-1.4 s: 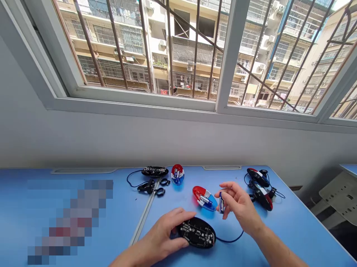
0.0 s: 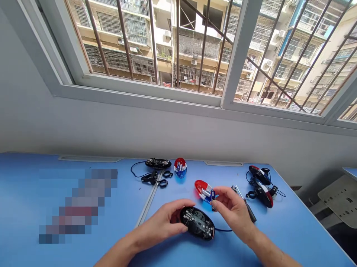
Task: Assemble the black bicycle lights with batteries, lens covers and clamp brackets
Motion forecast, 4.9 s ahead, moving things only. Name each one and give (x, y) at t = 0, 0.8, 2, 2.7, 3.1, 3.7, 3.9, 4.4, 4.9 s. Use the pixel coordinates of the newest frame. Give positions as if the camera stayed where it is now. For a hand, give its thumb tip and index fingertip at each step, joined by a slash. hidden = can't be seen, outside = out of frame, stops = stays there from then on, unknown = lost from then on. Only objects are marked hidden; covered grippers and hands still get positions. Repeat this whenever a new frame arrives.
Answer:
black oval bicycle light base: (197, 222) (198, 225) (198, 231) (198, 231) (198, 231) (197, 231) (196, 230) (197, 230) (202, 233)
blue and silver battery: (213, 200) (203, 212) (202, 219) (203, 217) hidden hidden hidden hidden (203, 220)
left hand: (185, 230)/(198, 210) (186, 232)/(201, 211) (191, 244)/(202, 218) (191, 243)/(202, 216) (192, 243)/(202, 216) (195, 243)/(203, 219) (194, 243)/(202, 219) (192, 245)/(200, 220) (195, 243)/(203, 219)
right hand: (212, 202)/(212, 193) (204, 216)/(199, 211) (204, 221)/(199, 220) (204, 219)/(200, 220) (205, 221)/(200, 222) (204, 225)/(199, 228) (203, 229)/(195, 221) (205, 225)/(195, 220) (201, 223)/(197, 230)

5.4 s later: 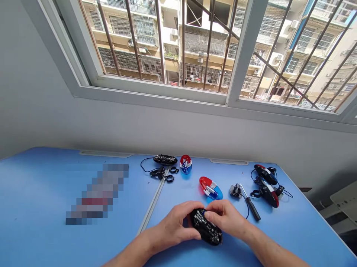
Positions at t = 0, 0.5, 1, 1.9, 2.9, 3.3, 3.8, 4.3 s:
black oval bicycle light base: (206, 227) (202, 212) (204, 215) (202, 216) (201, 225) (202, 218) (202, 215) (201, 219)
blue and silver battery: (206, 210) (206, 205) (206, 207) (204, 214) (201, 218) (203, 211) (204, 207) (202, 210)
left hand: (200, 236)/(206, 214) (197, 222)/(200, 205) (190, 225)/(204, 210) (198, 216)/(206, 214) (195, 219)/(195, 221) (195, 226)/(205, 208) (194, 227)/(209, 213) (190, 234)/(206, 219)
right hand: (204, 217)/(203, 223) (208, 226)/(204, 200) (214, 228)/(206, 205) (211, 216)/(205, 207) (208, 217)/(212, 220) (206, 210)/(212, 216) (211, 231)/(202, 209) (212, 230)/(202, 212)

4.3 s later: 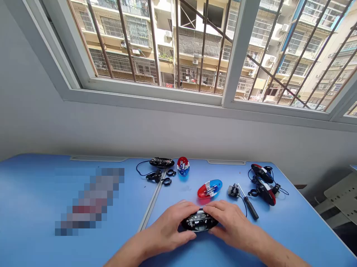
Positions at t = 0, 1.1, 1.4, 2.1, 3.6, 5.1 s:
black oval bicycle light base: (199, 221) (207, 245) (205, 237) (198, 227) (194, 214) (199, 218)
blue and silver battery: (200, 212) (201, 249) (202, 242) (198, 231) hidden (196, 223)
left hand: (189, 237)/(204, 221) (194, 260)/(216, 231) (197, 245)/(203, 233) (192, 233)/(197, 229) (191, 215)/(198, 214) (185, 231)/(203, 211)
right hand: (211, 232)/(200, 214) (212, 223)/(200, 205) (210, 228)/(203, 211) (208, 240)/(200, 227) (207, 221)/(196, 221) (217, 192)/(212, 190)

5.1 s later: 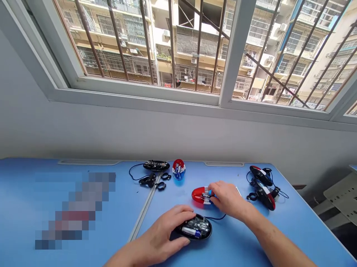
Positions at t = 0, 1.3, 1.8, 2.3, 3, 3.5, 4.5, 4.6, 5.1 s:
blue and silver battery: (207, 195) (207, 216) (197, 220) (196, 217) (195, 216) (193, 217) (192, 223) (192, 223) hidden
left hand: (180, 241)/(198, 219) (184, 241)/(199, 214) (183, 247)/(199, 227) (183, 244)/(194, 229) (182, 245)/(197, 213) (183, 247)/(197, 213) (184, 249)/(196, 221) (185, 249)/(196, 223) (189, 249)/(197, 226)
right hand: (214, 197)/(209, 195) (207, 206)/(209, 209) (199, 211)/(197, 215) (198, 217)/(189, 213) (199, 215)/(191, 214) (199, 217)/(190, 217) (200, 221)/(188, 221) (198, 223)/(189, 222) (191, 243)/(194, 230)

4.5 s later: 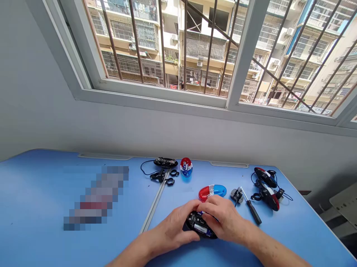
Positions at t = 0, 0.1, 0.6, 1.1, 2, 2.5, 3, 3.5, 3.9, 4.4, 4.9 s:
black oval bicycle light base: (200, 225) (200, 225) (201, 223) (201, 223) (199, 213) (201, 216) (201, 216) (203, 218) (204, 222) (205, 225) (205, 226)
blue and silver battery: (202, 229) (202, 229) (199, 229) (199, 230) (200, 217) (203, 220) (203, 219) (205, 225) (204, 227) (204, 230) (204, 231)
blue and silver battery: (201, 214) (201, 215) hidden hidden (201, 205) (202, 207) (202, 207) (201, 209) hidden hidden hidden
left hand: (193, 238)/(203, 214) (194, 239)/(204, 216) (198, 239)/(205, 218) (198, 240)/(207, 216) (193, 224)/(202, 204) (195, 229)/(201, 208) (196, 228)/(201, 209) (190, 229)/(202, 207) (193, 237)/(204, 205) (200, 235)/(207, 207) (198, 236)/(206, 208)
right hand: (207, 214)/(197, 213) (206, 215)/(197, 215) (199, 233)/(202, 222) (200, 236)/(201, 225) (208, 223)/(201, 207) (212, 225)/(204, 209) (211, 225)/(205, 209) (211, 235)/(202, 207) (209, 248)/(198, 212) (209, 242)/(200, 217) (208, 243)/(199, 214)

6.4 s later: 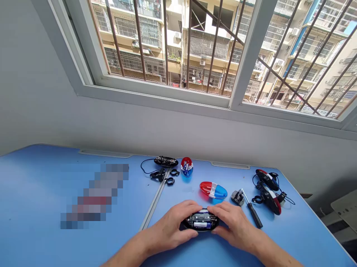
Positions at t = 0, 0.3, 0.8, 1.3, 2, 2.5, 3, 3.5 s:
left hand: (191, 235)/(206, 216) (192, 235)/(205, 221) (192, 233)/(208, 216) (189, 232)/(202, 200) (191, 233)/(202, 215) (191, 234)/(205, 219) (196, 237)/(206, 220) (200, 239)/(207, 220)
right hand: (215, 230)/(205, 212) (212, 231)/(206, 215) (213, 227)/(205, 212) (214, 225)/(210, 208) (214, 227)/(214, 216) (216, 226)/(215, 216) (228, 194)/(223, 186) (213, 190)/(214, 196)

